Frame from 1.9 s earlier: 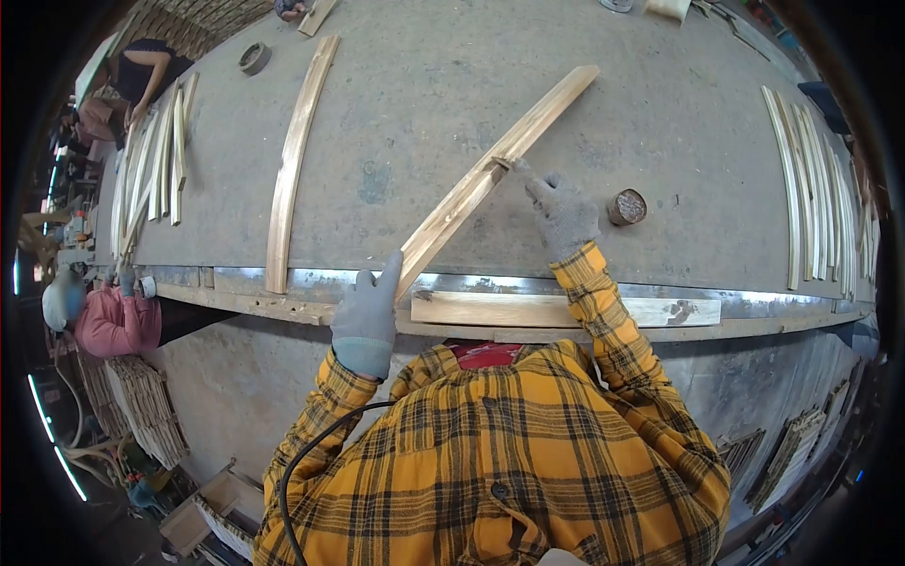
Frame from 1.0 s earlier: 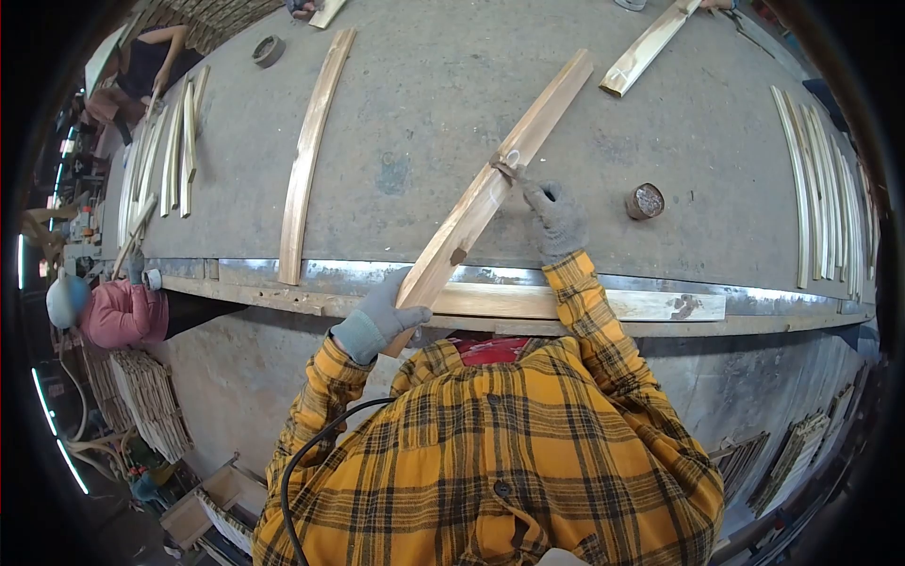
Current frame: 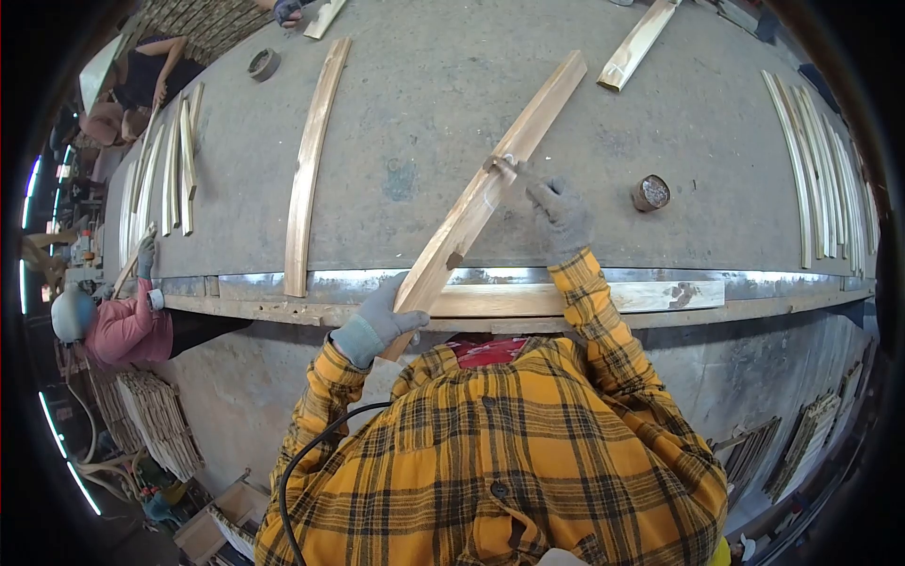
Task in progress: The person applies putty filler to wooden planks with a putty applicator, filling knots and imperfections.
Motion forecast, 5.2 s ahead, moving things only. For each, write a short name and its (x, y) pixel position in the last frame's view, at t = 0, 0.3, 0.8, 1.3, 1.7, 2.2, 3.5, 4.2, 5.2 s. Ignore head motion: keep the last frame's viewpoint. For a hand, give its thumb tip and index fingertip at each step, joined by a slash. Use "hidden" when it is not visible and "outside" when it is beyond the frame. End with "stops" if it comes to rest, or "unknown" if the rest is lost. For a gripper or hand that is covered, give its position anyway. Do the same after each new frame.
wooden plank with dark knots: (485, 191) (488, 182) (488, 178) (488, 178) (491, 180) (489, 180) (622, 205) (779, 214) (760, 211)
metal putty knife: (515, 168) (513, 174) (513, 172) (516, 196) (521, 177) (518, 186) (655, 227) (792, 248) (744, 240)
left hand: (430, 317)/(415, 272) (417, 313)/(409, 270) (406, 304)/(402, 259) (410, 306)/(405, 261) (413, 305)/(406, 264) (418, 300)/(410, 264) (548, 280)/(567, 297) (608, 261)/(613, 275) (711, 292)/(722, 230)
right hand: (533, 201)/(524, 188) (533, 206)/(527, 196) (544, 203)/(526, 179) (530, 213)/(519, 199) (537, 209)/(525, 194) (533, 211)/(520, 189) (631, 254)/(623, 256) (773, 252)/(769, 250) (746, 267)/(746, 252)

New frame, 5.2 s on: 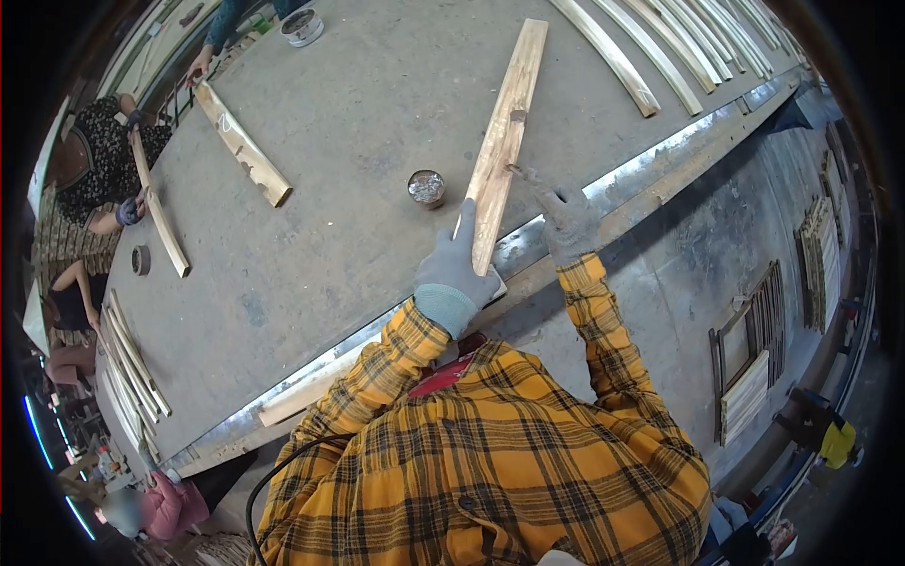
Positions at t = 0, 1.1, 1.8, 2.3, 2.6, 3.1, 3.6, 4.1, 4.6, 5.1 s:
wooden plank with dark knots: (503, 141) (512, 133) (514, 127) (519, 124) (522, 123) (532, 116) (533, 110) (593, 48) (592, 33) (614, 18)
metal putty knife: (527, 177) (538, 166) (542, 163) (546, 156) (548, 167) (560, 163) (580, 178) (643, 72) hidden hidden
wooden plank with putty patches: (240, 141) (240, 141) (240, 141) (240, 141) (240, 141) (240, 141) (240, 141) (240, 141) (554, 28) (578, 16)
left hand: (486, 279)/(463, 203) (475, 274)/(461, 194) (477, 269)/(462, 184) (484, 259)/(469, 177) (483, 257)/(470, 177) (499, 248)/(479, 168) (507, 257)/(483, 175) (516, 258)/(486, 198) (421, 323)/(411, 295) (387, 330)/(376, 301)
right hand: (550, 204)/(538, 188) (549, 192)/(540, 173) (550, 187)/(546, 166) (558, 181)/(552, 158) (557, 192)/(550, 161) (563, 185)/(560, 160) (560, 188)/(562, 157) (630, 81)/(637, 88) (609, 117)/(628, 98) (665, 113)/(677, 87)

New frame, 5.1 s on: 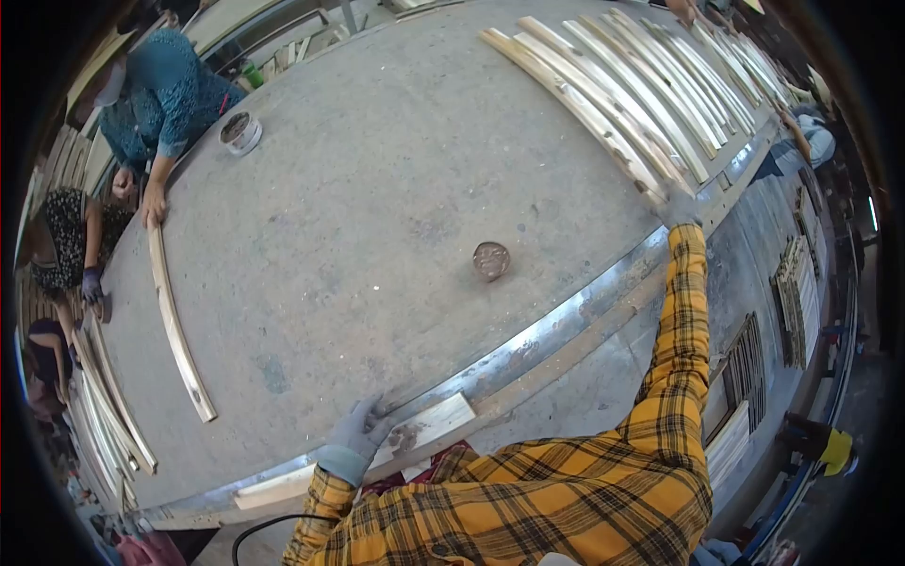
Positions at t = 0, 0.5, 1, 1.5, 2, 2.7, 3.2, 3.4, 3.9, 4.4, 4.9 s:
metal putty knife: hidden hidden hidden hidden hidden (246, 459) (229, 421) (222, 388) (201, 371) (211, 370) (213, 368)
small brown putty can: (491, 260) (504, 278) (378, 347) (234, 447) (189, 488) (187, 496) stops
pale curved plank with knotted tip: hidden (160, 395) (160, 395) (160, 395) (162, 386) (200, 458) (219, 484) (221, 484) (221, 483) (219, 484) (213, 488)
left hand: (392, 422)/(380, 393) (368, 465)/(351, 438) (327, 514)/(311, 489) (212, 489)/(208, 480) (215, 450)/(198, 426) (254, 543)/(231, 525) outside/(248, 558) outside/(249, 559) outside outside outside/(236, 559)
right hand: (655, 206)/(667, 179) (517, 287)/(521, 237) (403, 331)/(395, 292) (274, 428)/(254, 393) (242, 474)/(225, 453) (250, 473)/(245, 456) (230, 429)/(224, 415) (230, 400)/(222, 386) (211, 377)/(201, 369) (221, 379)/(213, 368) (221, 370)/(214, 359)

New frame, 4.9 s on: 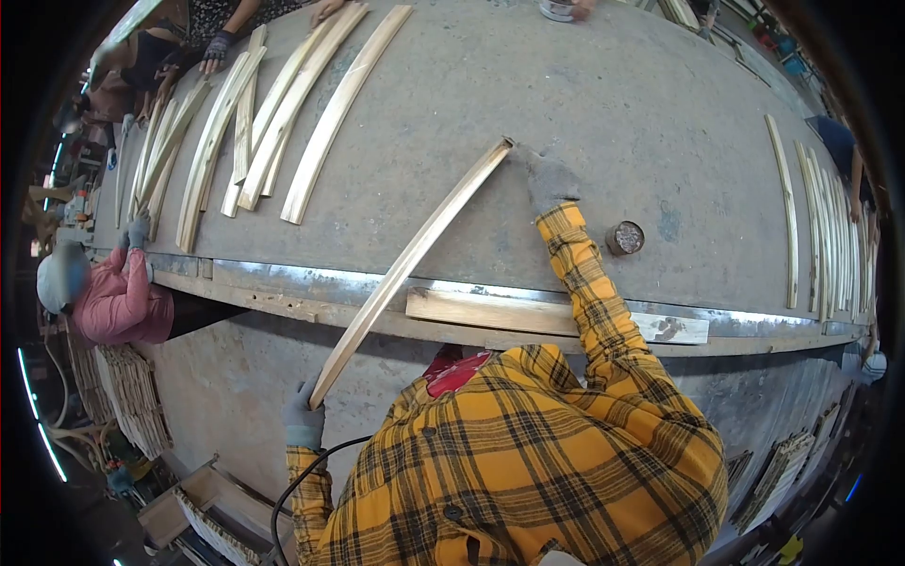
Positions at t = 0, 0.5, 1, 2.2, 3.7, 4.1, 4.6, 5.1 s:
metal putty knife: (522, 153) (525, 155) (532, 157) (565, 250) hidden hidden (604, 372) (603, 364)
small brown putty can: (625, 238) (625, 238) (625, 238) (625, 238) (625, 238) (625, 238) (625, 238) (718, 269)
pale curved plank with knotted tip: (402, 266) (404, 261) (409, 259) (495, 219) (736, 163) stops
tan plank with small chalk mark: hidden hidden hidden hidden (309, 83) (354, 77) (378, 96) (378, 96)
left hand: (318, 402)/(317, 372) (313, 396)/(313, 366) (317, 394)/(314, 368) (420, 282)/(446, 324) (298, 176)/(276, 158) (320, 156)/(312, 142) (631, 272)/(639, 217) (695, 264)/(694, 229)
right hand: (537, 161)/(528, 147) (537, 171)/(527, 153) (545, 174)/(536, 157) (551, 264)/(549, 254) (607, 356)/(605, 353) (611, 370)/(606, 364) (603, 379)/(593, 376) (602, 369)/(595, 369)

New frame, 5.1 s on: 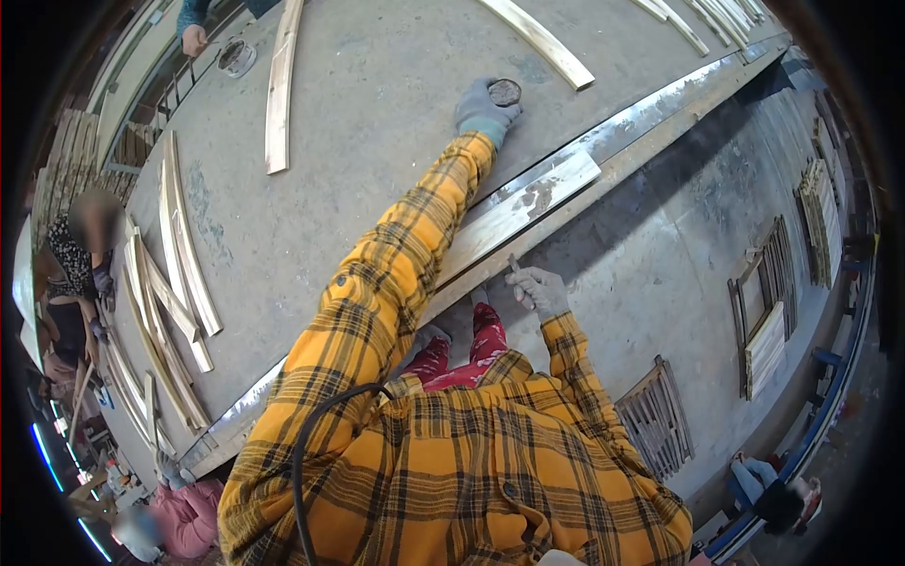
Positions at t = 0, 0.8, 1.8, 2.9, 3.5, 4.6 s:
metal putty knife: (516, 269) (508, 277) (298, 301) hidden (360, 62) (281, 267)
small brown putty can: (503, 96) (254, 303) stops
tan plank with small chalk mark: (187, 233) (162, 253) (203, 365) (328, 79) (218, 116) (218, 116)
pale curved wooden plank: (172, 255) (172, 255) (172, 255) (172, 255) (175, 292) (215, 253)
light wooden plank with small knots: (164, 290) (164, 290) (164, 290) (156, 295) (137, 306) (139, 308)
left hand: (518, 110)/(490, 84) (226, 294)/(205, 295) (260, 419)/(278, 404) (202, 332)/(181, 340) (194, 344)/(203, 334) (205, 325)/(200, 328)
right hand: (518, 274)/(514, 279) (507, 287)/(505, 292) (304, 307)/(321, 305) (463, 152)/(468, 92) (351, 88)/(354, 38) (273, 309)/(263, 246)

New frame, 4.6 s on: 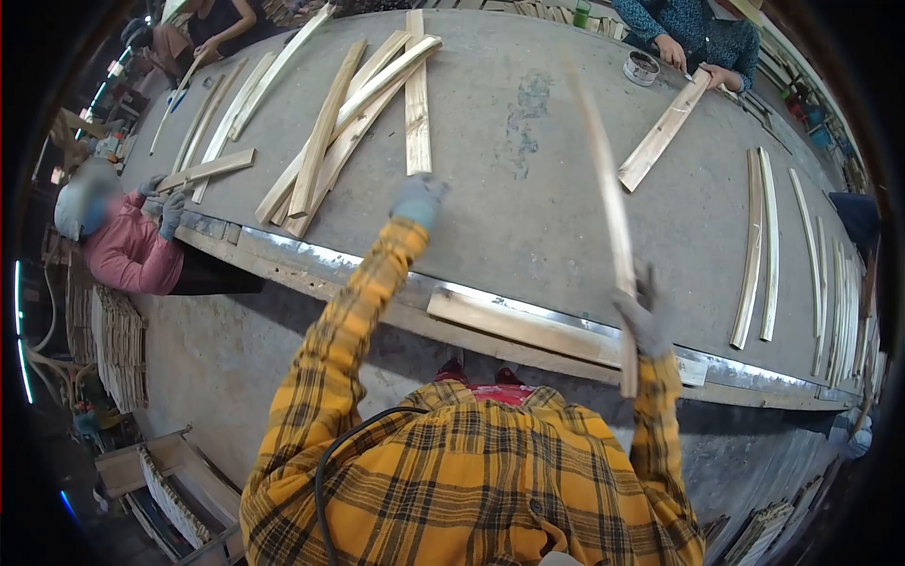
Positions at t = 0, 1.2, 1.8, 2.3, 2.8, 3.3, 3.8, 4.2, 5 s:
metal putty knife: (651, 287) (595, 247) hidden hidden (641, 251) (576, 275) (600, 262) (700, 298) (690, 300)
pale curved wooden plank: (612, 212) (739, 238) (739, 238) (739, 238) (739, 238) (739, 238) (739, 238) (739, 238) hidden
light wooden plank with small knots: (417, 99) (440, 172) (689, 204) (752, 209) (754, 240) stops
tan plank with white chalk squiggle: (325, 127) (325, 127) (346, 103) (346, 116) (482, 180) (467, 236) (474, 237) (517, 212) (744, 243)
left hand: (451, 191)/(429, 181) (422, 269)/(428, 280) (350, 185)/(322, 169) (330, 205)/(309, 175) (407, 294)/(397, 245) (413, 309)/(425, 316) (427, 314)/(426, 306) (461, 328)/(438, 283) (547, 264)/(535, 213)
right hand: (617, 296)/(637, 254) (580, 249)/(584, 226) (656, 291)/(689, 257) (728, 263)/(752, 249) (620, 257)/(644, 236) (563, 280)/(585, 257) (602, 281)/(615, 261) (683, 309)/(717, 288) (746, 266)/(747, 265)

